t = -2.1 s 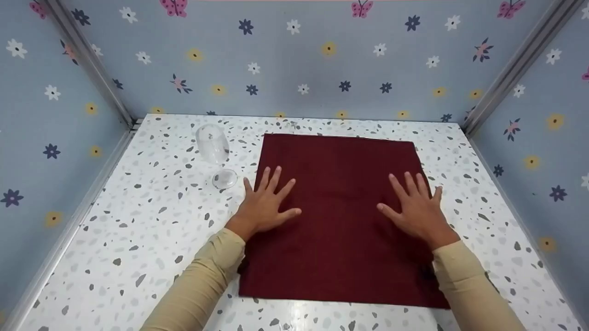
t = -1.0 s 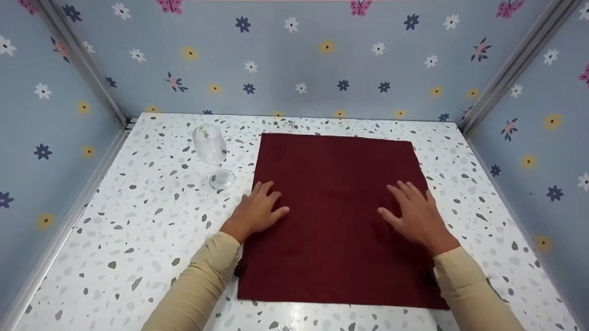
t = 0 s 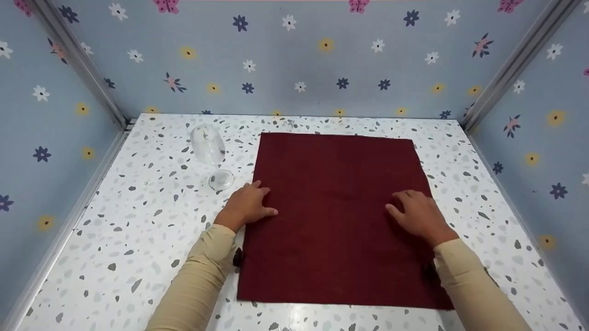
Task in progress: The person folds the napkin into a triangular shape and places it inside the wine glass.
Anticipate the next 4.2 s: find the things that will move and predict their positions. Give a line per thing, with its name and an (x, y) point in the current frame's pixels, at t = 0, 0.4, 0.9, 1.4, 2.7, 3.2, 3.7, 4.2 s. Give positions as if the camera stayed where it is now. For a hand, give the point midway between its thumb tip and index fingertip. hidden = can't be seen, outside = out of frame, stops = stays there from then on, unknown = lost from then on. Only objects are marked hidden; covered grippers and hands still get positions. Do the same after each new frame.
right hand: (384, 197) (389, 191) (400, 180) (404, 176) (405, 165) (401, 161) (399, 162) (401, 156)

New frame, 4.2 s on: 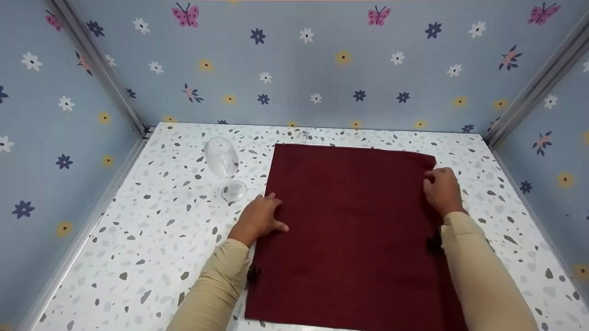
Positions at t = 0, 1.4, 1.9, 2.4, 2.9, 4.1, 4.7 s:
right hand: (420, 172) (413, 172) (416, 169) (412, 167) (406, 164) (387, 171) (377, 181)

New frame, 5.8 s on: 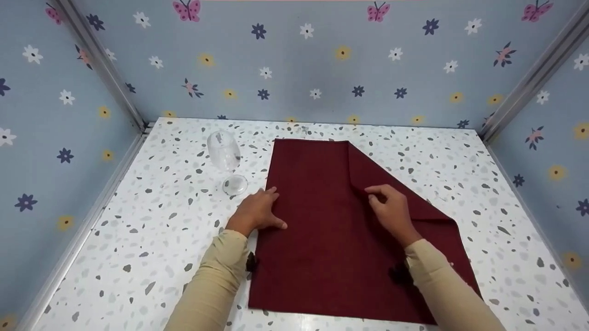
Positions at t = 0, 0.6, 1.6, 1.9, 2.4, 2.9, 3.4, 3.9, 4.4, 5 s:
dark red cloth napkin: (348, 227) (346, 229) (345, 234) (345, 236) (345, 237) (344, 238) stops
right hand: (361, 189) (351, 196) (338, 205) (337, 208) (333, 209) (325, 213) (315, 223) (304, 228) (300, 232) (295, 237)

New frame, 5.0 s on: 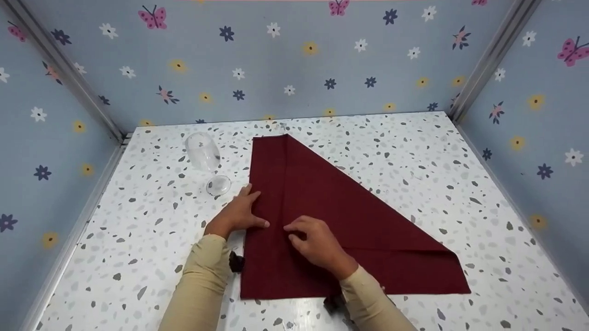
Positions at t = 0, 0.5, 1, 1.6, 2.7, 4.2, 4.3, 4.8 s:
right hand: (280, 227) (276, 231) (271, 237) (267, 244) (264, 252) (258, 265) stops

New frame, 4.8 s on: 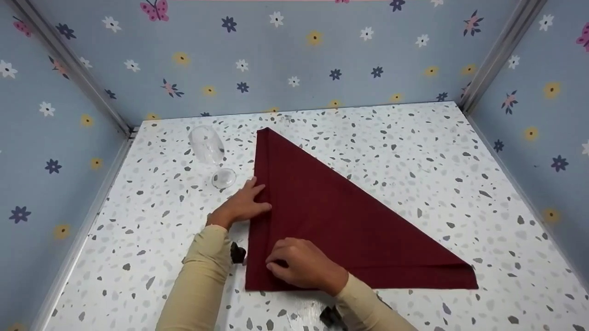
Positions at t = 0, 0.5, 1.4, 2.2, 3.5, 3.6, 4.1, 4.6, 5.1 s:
right hand: (261, 261) (259, 266) (255, 270) (249, 270) (245, 280) (244, 282) (244, 283) (244, 286) (245, 295)

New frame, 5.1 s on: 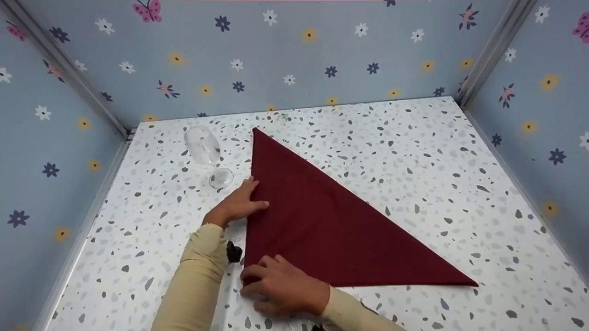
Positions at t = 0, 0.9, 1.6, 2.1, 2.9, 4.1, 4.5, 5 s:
right hand: (243, 295) (248, 282) (281, 249) (301, 236) (328, 225) (345, 214) (345, 213) (350, 209)

